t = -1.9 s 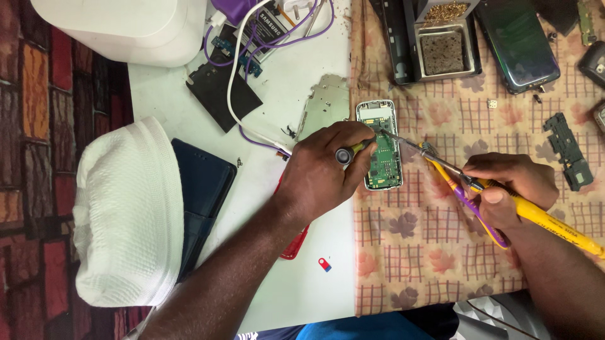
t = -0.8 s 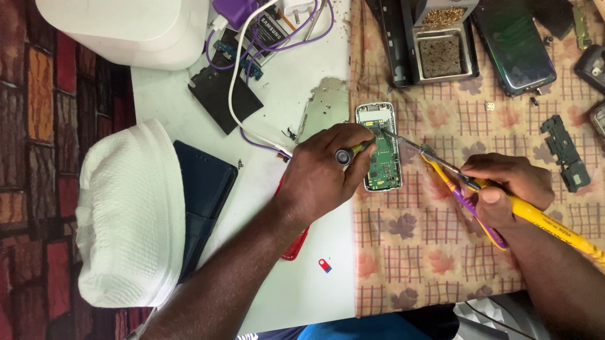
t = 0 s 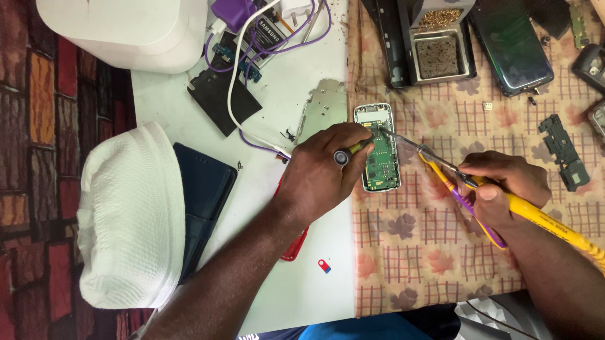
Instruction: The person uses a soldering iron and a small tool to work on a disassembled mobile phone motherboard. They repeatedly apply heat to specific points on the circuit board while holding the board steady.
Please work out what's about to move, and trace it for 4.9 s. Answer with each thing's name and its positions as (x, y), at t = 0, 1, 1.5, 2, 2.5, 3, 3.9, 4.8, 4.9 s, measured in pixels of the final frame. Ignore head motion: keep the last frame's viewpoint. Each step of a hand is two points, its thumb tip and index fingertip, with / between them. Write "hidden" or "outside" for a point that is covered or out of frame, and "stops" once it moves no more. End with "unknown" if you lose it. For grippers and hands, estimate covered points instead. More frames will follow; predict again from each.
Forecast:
right hand: (481, 190)/(471, 166) (482, 191)/(469, 167) (482, 192)/(470, 168) (480, 191)/(472, 168) (473, 195)/(459, 171) (464, 196)/(451, 174) (473, 196)/(465, 172) stops

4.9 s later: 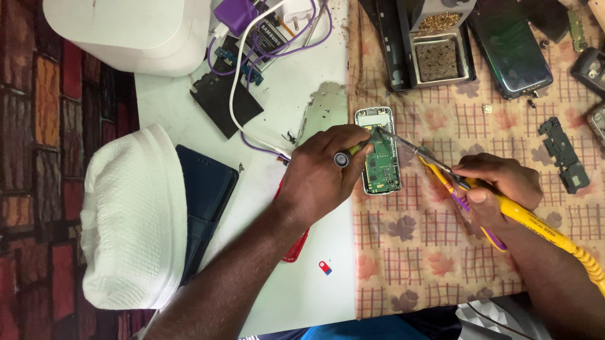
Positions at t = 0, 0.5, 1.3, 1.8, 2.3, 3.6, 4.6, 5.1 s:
right hand: (473, 193)/(464, 169) (467, 192)/(458, 167) (468, 193)/(459, 169) (460, 193)/(453, 170) (462, 195)/(451, 172) (468, 203)/(454, 170) (467, 196)/(454, 170) (467, 197)/(457, 168)

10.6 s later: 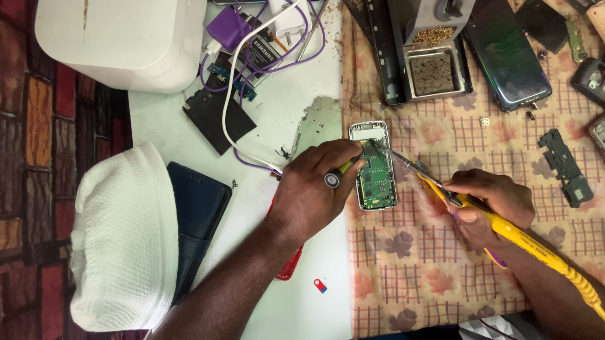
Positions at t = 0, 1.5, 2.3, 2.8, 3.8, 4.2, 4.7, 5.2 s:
yellow soldering iron: (472, 203) (486, 208) (485, 212) stops
right hand: (461, 214)/(450, 183) (474, 220)/(462, 186) (476, 226)/(461, 190) (477, 226)/(465, 190) (476, 227)/(464, 192) (480, 229)/(466, 192) (478, 229)/(466, 192) (480, 220)/(468, 191)

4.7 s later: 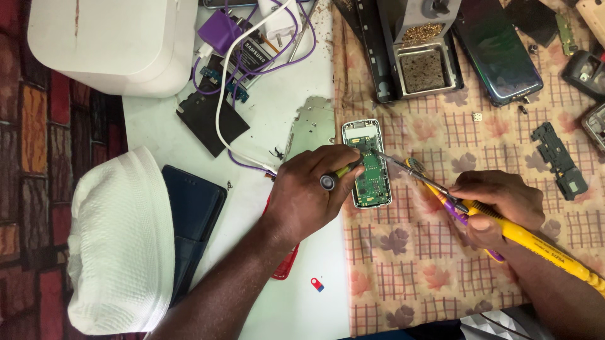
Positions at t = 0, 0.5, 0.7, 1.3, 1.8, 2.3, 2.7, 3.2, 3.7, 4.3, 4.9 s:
yellow soldering iron: (479, 209) (482, 209) (481, 209) (480, 210) (478, 209) (477, 212) (476, 214) (470, 214) (467, 216) (476, 216) (478, 217)
right hand: (472, 224)/(461, 188) (475, 215)/(462, 186) (477, 223)/(468, 196) (472, 222)/(458, 189) (472, 222)/(457, 191) (474, 223)/(458, 194) (469, 220)/(458, 191) (453, 219)/(446, 193) (444, 214)/(441, 196) (457, 210)/(456, 196) (464, 224)/(456, 195)

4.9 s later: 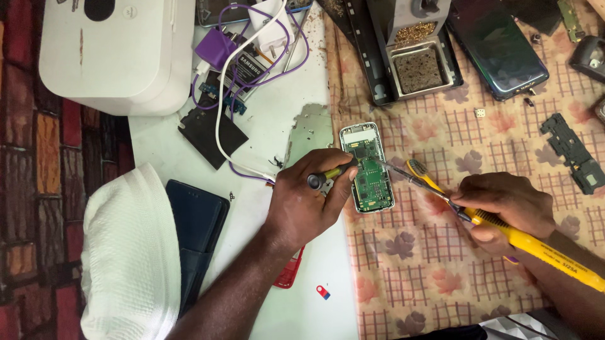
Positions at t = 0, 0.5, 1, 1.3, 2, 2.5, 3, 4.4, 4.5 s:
right hand: (469, 226)/(460, 196) (472, 228)/(462, 197) (470, 222)/(462, 195) (473, 224)/(463, 197) (469, 230)/(463, 220) (468, 218)/(462, 202) (453, 220)/(452, 198) (457, 221)/(442, 204) (461, 216)/(449, 199)

